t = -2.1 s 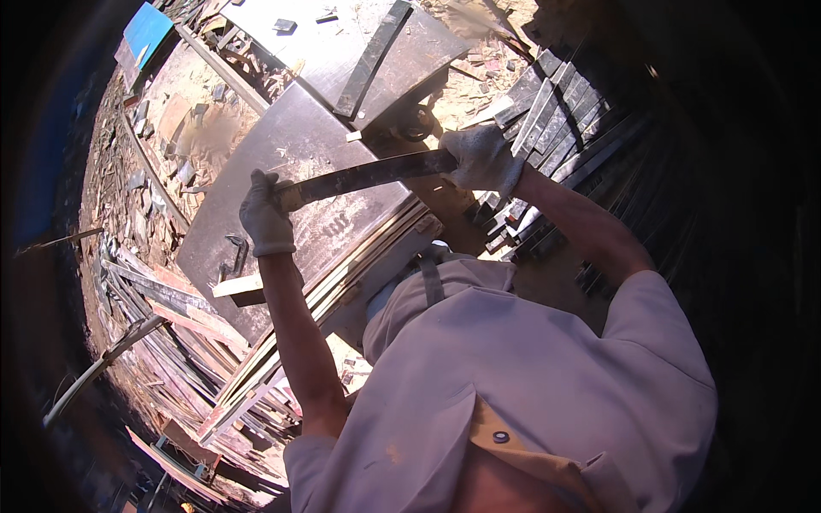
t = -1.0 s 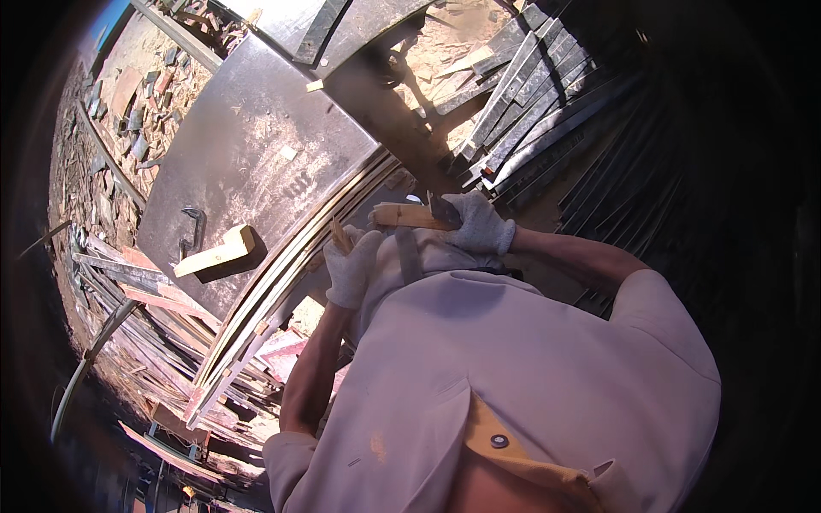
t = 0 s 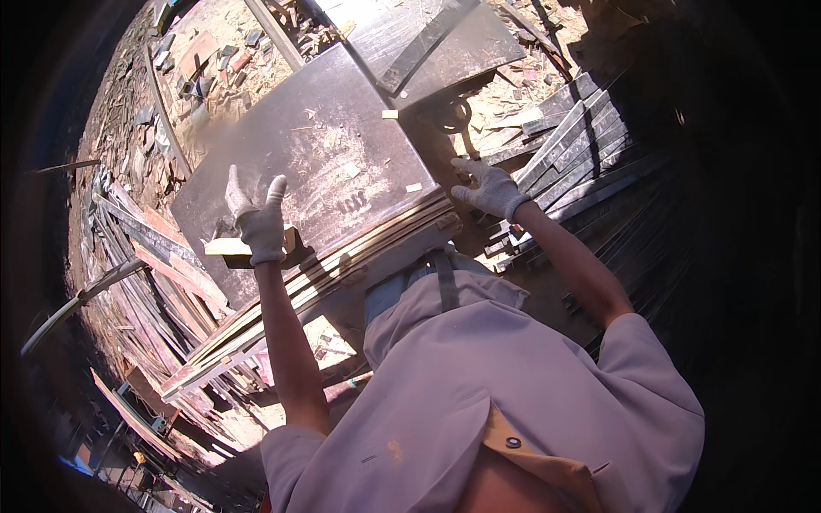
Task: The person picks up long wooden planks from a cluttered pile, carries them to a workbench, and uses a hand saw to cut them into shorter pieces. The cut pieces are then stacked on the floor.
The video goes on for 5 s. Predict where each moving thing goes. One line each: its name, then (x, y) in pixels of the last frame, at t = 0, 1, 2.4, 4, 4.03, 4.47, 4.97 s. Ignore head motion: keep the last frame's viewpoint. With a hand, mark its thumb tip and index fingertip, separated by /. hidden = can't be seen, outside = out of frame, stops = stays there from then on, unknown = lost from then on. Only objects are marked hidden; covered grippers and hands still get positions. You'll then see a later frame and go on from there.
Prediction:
bundle of long plywood planks: (314, 280) (235, 335) (657, 426) (652, 461) stops
left hand: (278, 180)/(231, 170) (303, 285)/(298, 269) (625, 359)/(640, 354) (648, 428)/(644, 429) (648, 427)/(644, 428) (653, 440)/(644, 440) (682, 395)/(679, 387)
right hand: (456, 187)/(458, 158) (482, 162)/(480, 162) (489, 422)/(505, 417) (606, 465)/(604, 470) (610, 466)/(608, 470) (638, 484)/(638, 484) (652, 475)/(653, 474)

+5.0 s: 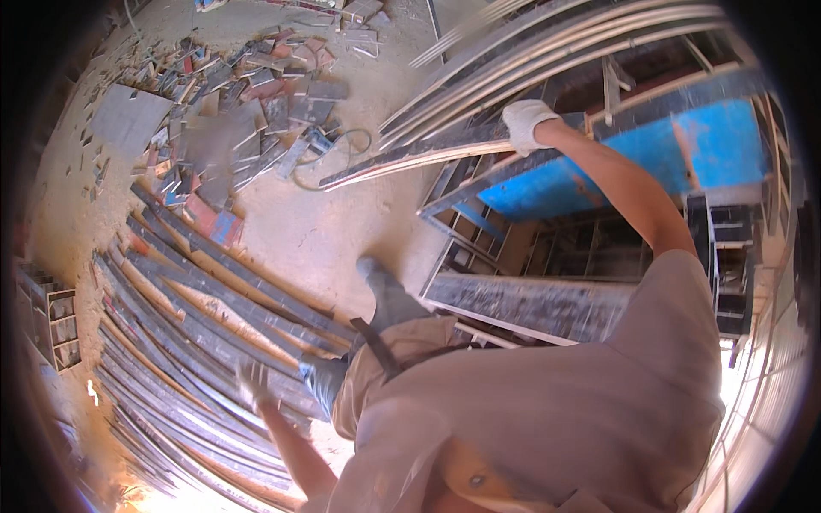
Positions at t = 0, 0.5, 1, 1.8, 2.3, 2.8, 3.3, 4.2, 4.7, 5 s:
bundle of long plywood planks: (475, 141) (500, 127) (460, 140) hidden hidden hidden hidden hidden hidden hidden
left hand: (235, 360)/(236, 354) (327, 393)/(325, 391) (369, 409)/(364, 412) (245, 442)/(251, 444) (223, 454)/(238, 453) (134, 489)/(138, 488) (113, 470)/(122, 471) unknown
right hand: (529, 146)/(522, 131) (544, 131)/(538, 121) (523, 141)/(505, 106) (288, 281)/(293, 268) (101, 382)/(101, 372) (97, 397)/(99, 389) (70, 391)/(71, 385) unknown

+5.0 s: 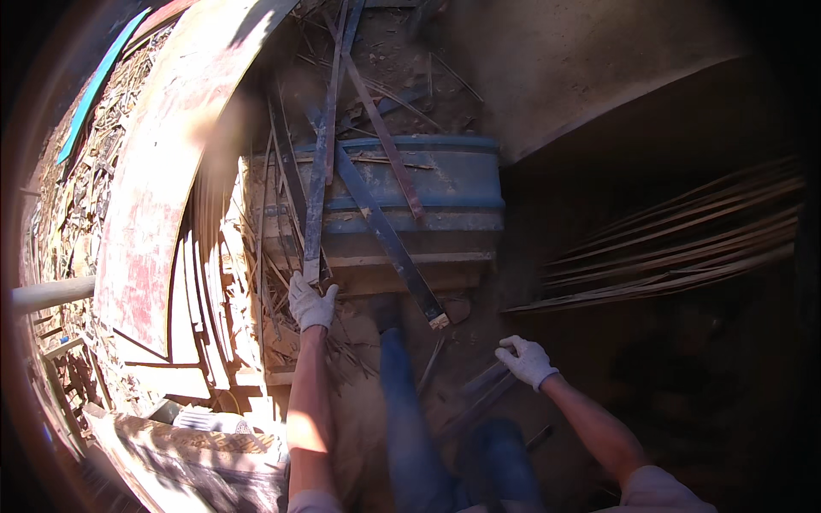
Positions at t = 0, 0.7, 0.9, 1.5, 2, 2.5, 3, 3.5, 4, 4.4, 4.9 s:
long worn red plank: (381, 128) (386, 106) (393, 113) (388, 104) (416, 100) (463, 263) (427, 479) outside outside outside outside
long blue-grey plank: (323, 147) (335, 142) (364, 150) (397, 142) (396, 138) (389, 117) (389, 117) (389, 117) (389, 117) hidden hidden
left hand: (334, 287)/(295, 271) (358, 274)/(336, 277) (396, 298)/(380, 308) (438, 315)/(427, 327) (448, 296)/(426, 294) (406, 216)/(441, 226) (525, 510)/(517, 490) outside outside outside outside
right hand: (497, 353)/(505, 345) (424, 193)/(426, 199) (443, 191)/(441, 211) (433, 215)/(446, 233) (475, 282)/(486, 291) (610, 399)/(618, 389) (585, 413)/(580, 407) (521, 512)/(520, 499) outside outside outside

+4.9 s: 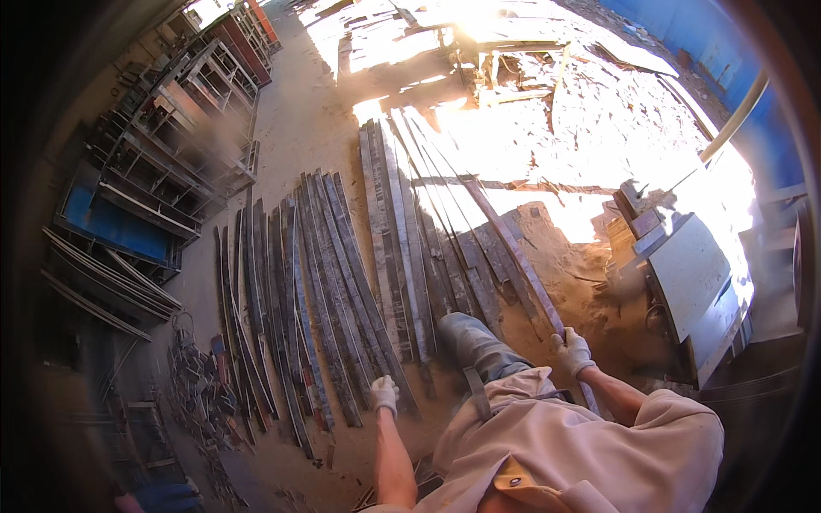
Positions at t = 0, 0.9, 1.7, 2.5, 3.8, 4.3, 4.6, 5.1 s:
long worn red plank: (531, 278) (403, 106) (435, 65) (495, 53) (533, 72) (471, 56) (458, 37) (457, 41)
short black plank: hidden hidden hidden (483, 18) (495, 39) (447, 32) (446, 36) (445, 44)
left hand: (391, 376)/(392, 377) (283, 205)/(284, 210) (331, 69)/(332, 71) (470, 26)/(481, 20) (476, 39)/(488, 32) (430, 22)/(439, 22) (424, 25)/(431, 25) (425, 25)/(425, 26)
right hand: (556, 338)/(564, 336) (396, 135)/(408, 142) (412, 79)/(421, 81) (491, 53)/(497, 52) (533, 72)/(541, 71) (480, 57)/(491, 53) (470, 51)/(478, 46) (461, 47)/(469, 43)

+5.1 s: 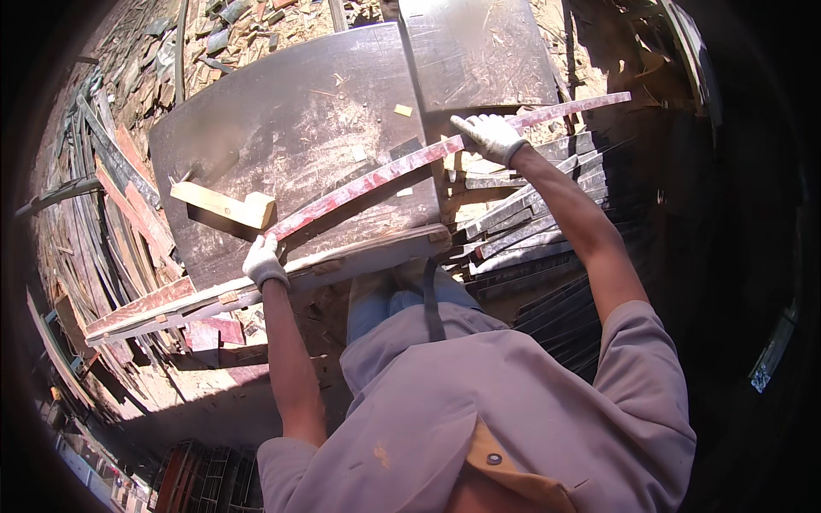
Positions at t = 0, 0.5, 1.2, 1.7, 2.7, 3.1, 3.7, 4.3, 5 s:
long worn red plank: (449, 146) (455, 214) (462, 217) (451, 220) (445, 219) (453, 218) (468, 211) (477, 209) (517, 236)
short black plank: (359, 173) (362, 223) (364, 228) (357, 232) (361, 231) (364, 227) (377, 218) hidden hidden
left hand: (270, 231)/(264, 228) (273, 248)/(264, 241) (280, 262)/(272, 249) (276, 262)/(270, 251) (278, 260)/(271, 251) (358, 259)/(341, 222) (384, 258)/(379, 218) (369, 251)/(374, 210) (370, 243)/(374, 204)
right hand: (479, 142)/(457, 117) (473, 217)/(462, 196) (443, 226)/(437, 207) (439, 241)/(435, 207) (439, 227)/(433, 207) (427, 219)/(431, 211) (497, 209)/(497, 190) (517, 203)/(514, 199) (527, 244)/(523, 230)

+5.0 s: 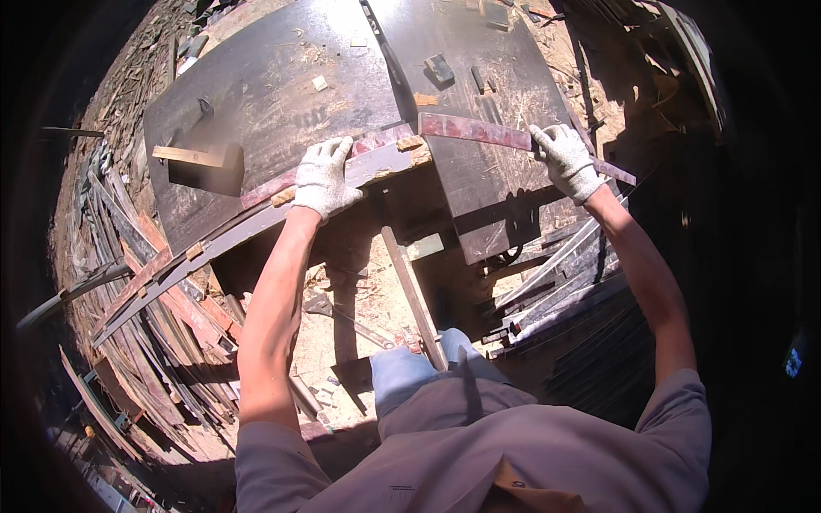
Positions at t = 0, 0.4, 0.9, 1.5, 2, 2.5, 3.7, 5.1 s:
long worn red plank: (526, 141) (382, 123) (378, 147) (391, 151) (394, 152) (418, 147) (362, 123) (338, 163)
dark sliding saw tabletop with fence: (282, 109) (271, 130) (273, 150) (276, 148) (279, 145) (286, 129) (275, 130) (274, 130)
short worn red plank piece: (336, 159) (322, 182) hidden hidden hidden hidden (334, 172) (337, 182)
left hand: (355, 190)/(349, 139) (360, 198)/(356, 162) (369, 214)/(363, 200) (365, 213)/(361, 190) (351, 208)/(325, 162) (338, 225)/(326, 170) (343, 208)/(326, 160) (336, 204)/(320, 171)
right hand: (543, 151)/(527, 126) (372, 134)/(355, 123) (353, 166)/(346, 161) (357, 172)/(347, 170) (350, 181)/(344, 181) (474, 132)/(463, 107) (430, 133)/(420, 114) (323, 170)/(329, 167)

